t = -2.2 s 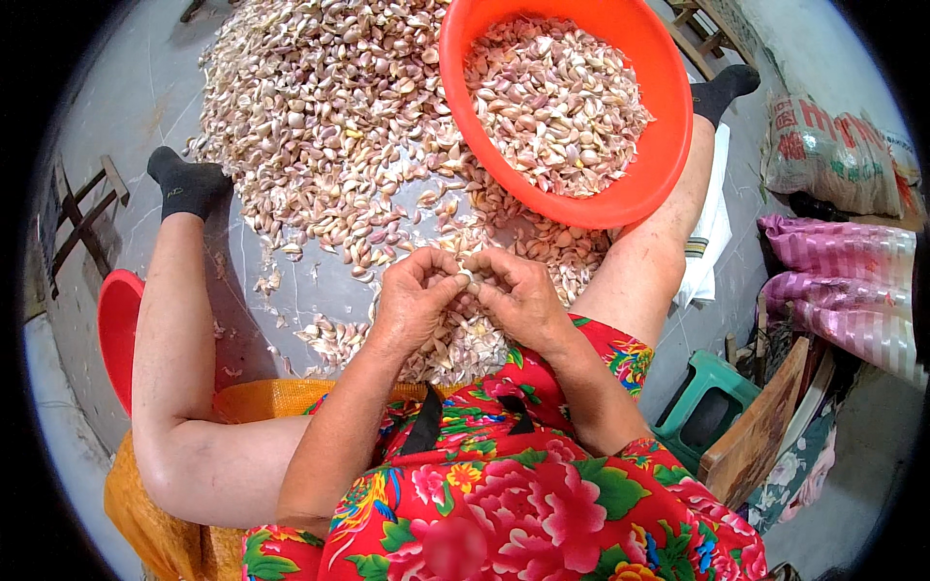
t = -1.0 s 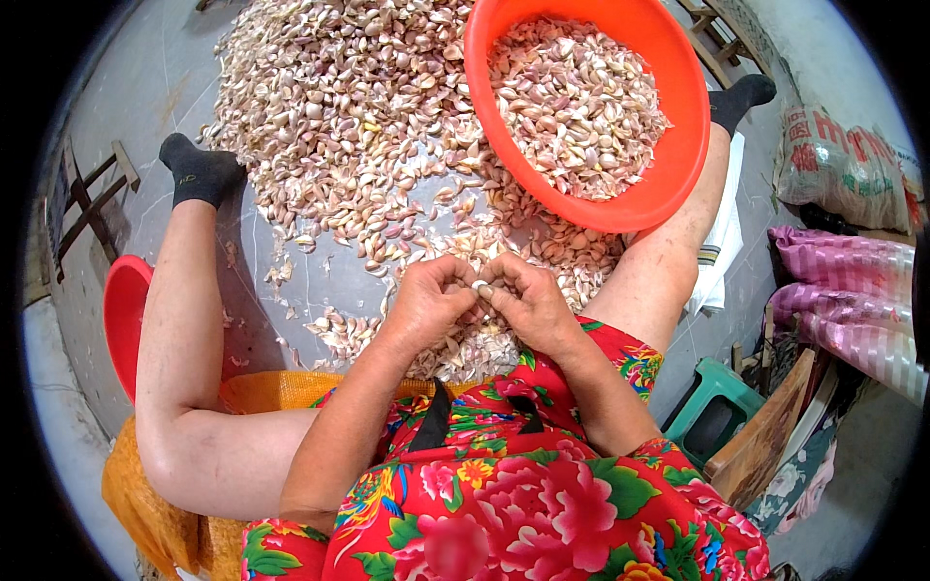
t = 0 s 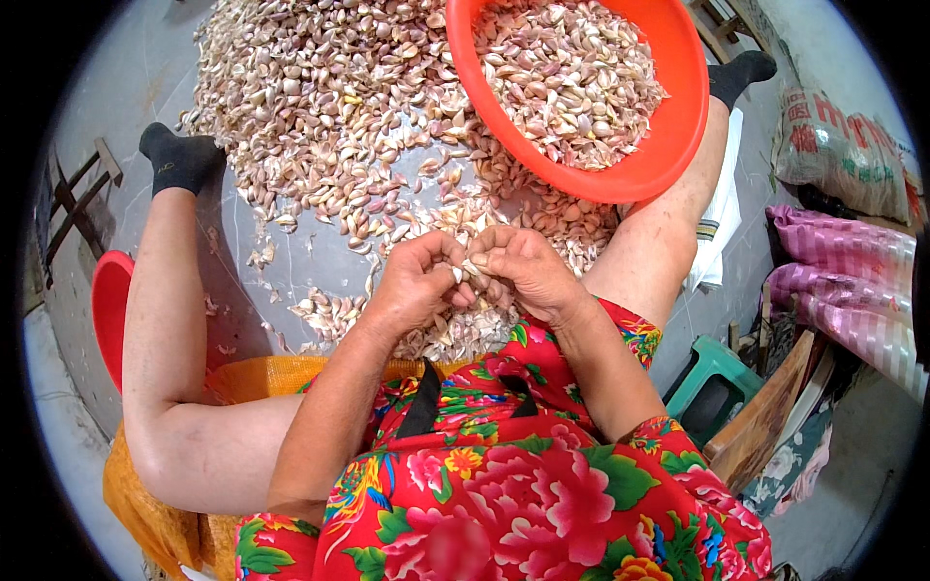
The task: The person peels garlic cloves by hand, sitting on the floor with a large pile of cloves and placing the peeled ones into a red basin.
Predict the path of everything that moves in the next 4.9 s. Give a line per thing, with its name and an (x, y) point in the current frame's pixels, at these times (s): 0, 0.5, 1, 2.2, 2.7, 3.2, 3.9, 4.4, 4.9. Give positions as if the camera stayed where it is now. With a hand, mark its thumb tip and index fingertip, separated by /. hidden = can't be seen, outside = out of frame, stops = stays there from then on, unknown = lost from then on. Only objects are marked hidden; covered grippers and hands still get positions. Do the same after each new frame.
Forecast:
garlic clove: (468, 269) (493, 223) hidden hidden hidden hidden hidden hidden hidden
garlic clove: hidden hidden (403, 121) (445, 245) (435, 291) (439, 314) (438, 306) (437, 290) hidden
left hand: (459, 267)/(464, 263) (433, 212)/(431, 218) (403, 147)/(410, 141) (442, 250)/(445, 239) (431, 298)/(435, 285) (438, 322)/(441, 320) (438, 310)/(442, 309) (435, 292)/(441, 285) (408, 272)/(382, 240)
right hand: (477, 254)/(475, 256) (487, 230)/(496, 213) (479, 228)/(489, 220) (467, 250)/(462, 236) (456, 299)/(447, 283) (460, 324)/(449, 310) (455, 318)/(454, 306) (491, 271)/(494, 261) (569, 197)/(612, 189)

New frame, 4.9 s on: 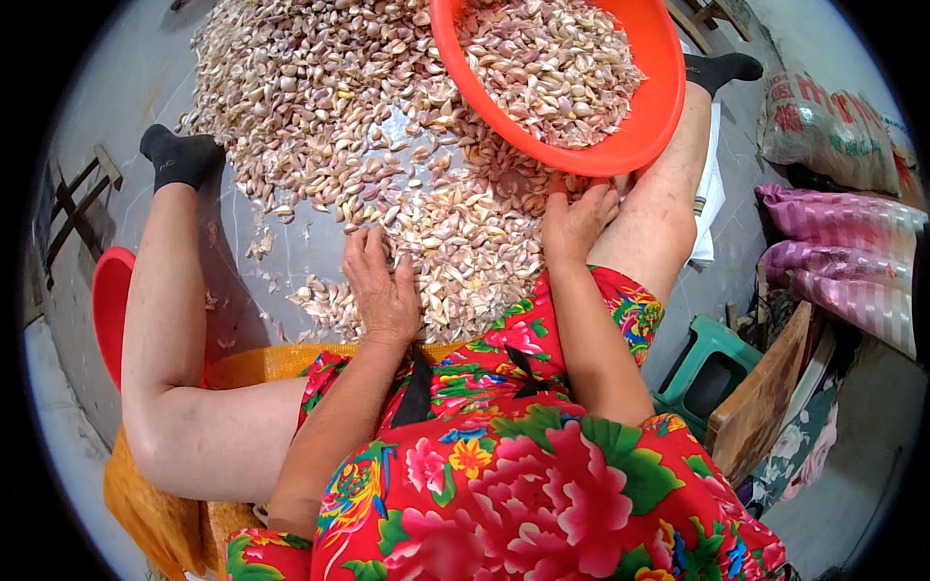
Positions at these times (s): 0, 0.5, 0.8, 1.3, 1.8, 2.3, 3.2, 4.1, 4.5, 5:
handful of garlic cloves: (468, 232) (477, 218) (488, 201) (642, 43) hidden hidden hidden hidden hidden hidden
handful of garlic cloves: hidden hidden hidden (534, 174) (503, 186) (496, 181) hidden hidden hidden hidden
handful of garlic cloves: hidden hidden hidden hidden hidden hidden (472, 254) (449, 234) (447, 231) (456, 209)
left hand: (403, 258)/(377, 227) (458, 233)/(443, 198) (452, 201)/(469, 192) outside (478, 115)/(460, 92) (489, 146)/(496, 137) (444, 316)/(436, 317) (427, 314)/(418, 307) (366, 245)/(346, 227) (428, 202)/(441, 195)
right hand: (556, 180)/(598, 171) (483, 219)/(512, 199) (474, 215)/(489, 195) (655, 51)/(665, 46) (543, 153)/(588, 146) (503, 155)/(511, 147) (496, 322)/(496, 313) (464, 300)/(454, 298) (527, 175)/(543, 162) (456, 205)/(455, 191)

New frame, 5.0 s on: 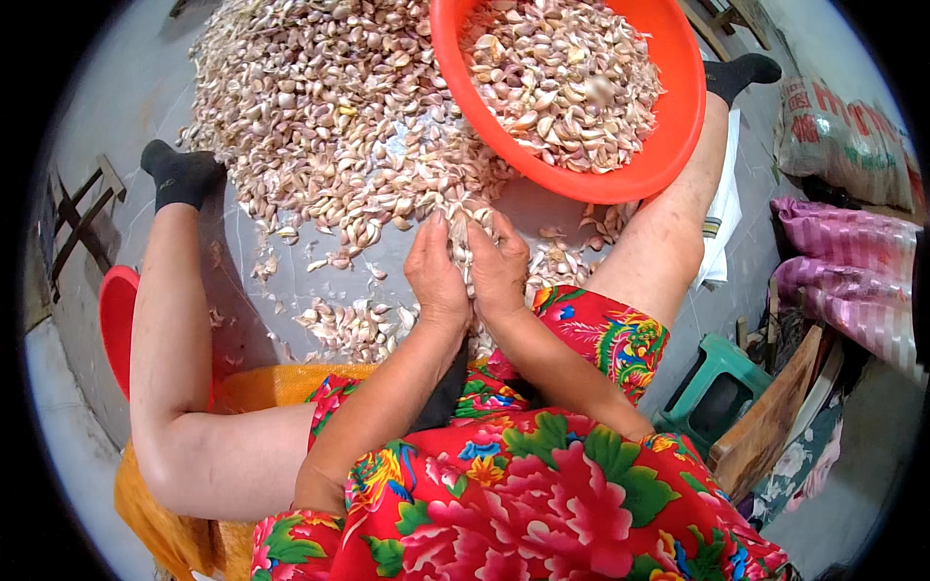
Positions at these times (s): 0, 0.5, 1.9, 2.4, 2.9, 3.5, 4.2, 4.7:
handful of garlic cloves: (465, 232) (626, 41) hidden hidden hidden hidden hidden hidden
handful of garlic cloves: hidden hidden (448, 169) (448, 169) (448, 169) (448, 169) (456, 160) (589, 85)
left hand: (436, 223)/(450, 214) (628, 49)/(603, 19) (378, 219)/(383, 216) (421, 236)/(427, 233) (432, 252)/(436, 247) (407, 209)/(406, 190) (436, 172)/(443, 157) (563, 30)/(598, 10)
right hand: (465, 226)/(464, 210) (675, 43)/(652, 20) (415, 221)/(414, 213) (427, 253)/(432, 242) (446, 247)/(443, 243) (564, 170)/(573, 135) (450, 168)/(459, 153) (628, 25)/(607, 12)

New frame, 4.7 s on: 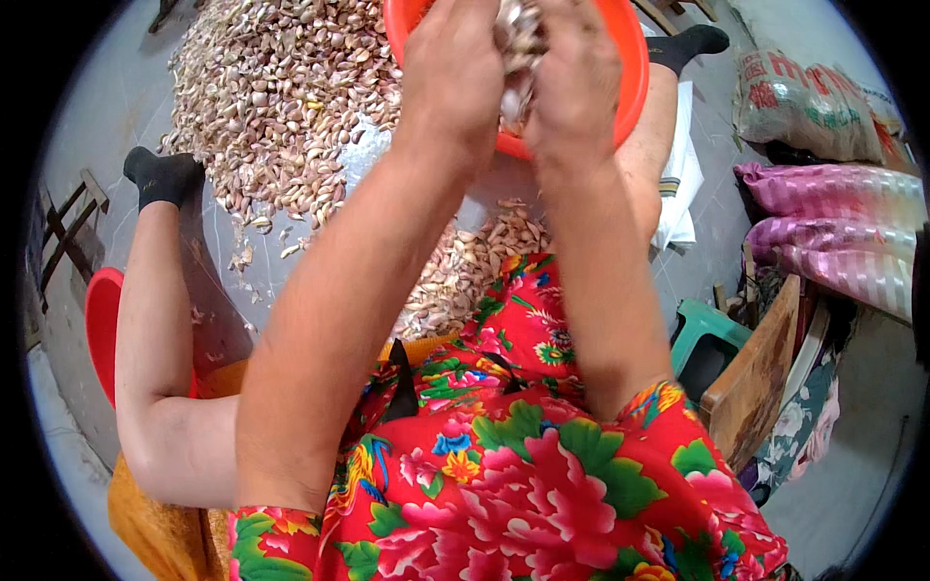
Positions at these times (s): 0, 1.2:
small heap of garlic cloves: (458, 273) (451, 227)
left hand: (486, 5)/outside (473, 285)/(478, 279)
right hand: outside (510, 273)/(511, 264)

